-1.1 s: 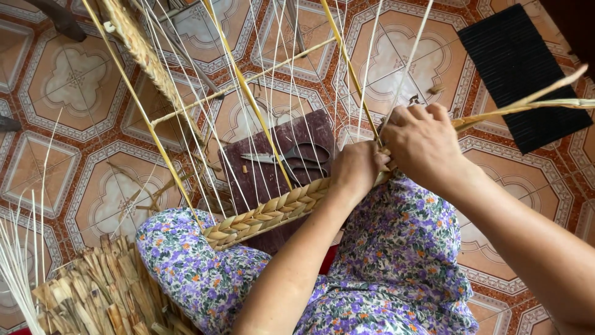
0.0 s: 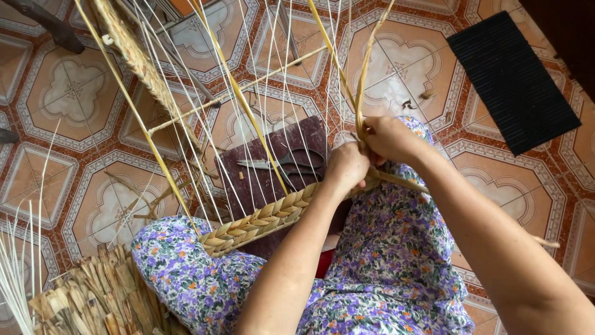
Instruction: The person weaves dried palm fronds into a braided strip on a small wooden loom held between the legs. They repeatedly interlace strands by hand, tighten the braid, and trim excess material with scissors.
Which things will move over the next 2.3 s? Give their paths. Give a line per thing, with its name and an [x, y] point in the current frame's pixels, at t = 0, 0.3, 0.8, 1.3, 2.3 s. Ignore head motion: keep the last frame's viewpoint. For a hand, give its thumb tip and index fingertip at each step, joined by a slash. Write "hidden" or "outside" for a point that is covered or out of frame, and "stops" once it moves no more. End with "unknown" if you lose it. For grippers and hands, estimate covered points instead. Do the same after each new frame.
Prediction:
dried palm frond strand: [363, 79] [371, 77] [349, 101] [383, 110] [303, 208]
dried palm frond strand: [414, 185] [424, 183] [412, 188] [418, 197] [443, 197]
left hand: [365, 155]/[368, 163] [371, 159]/[371, 161] [372, 146]/[358, 130] [388, 184]/[383, 152] [387, 154]/[395, 143]
right hand: [366, 137]/[362, 141] [381, 139]/[370, 137] [403, 133]/[404, 128] [431, 140]/[430, 138] [413, 139]/[400, 120]

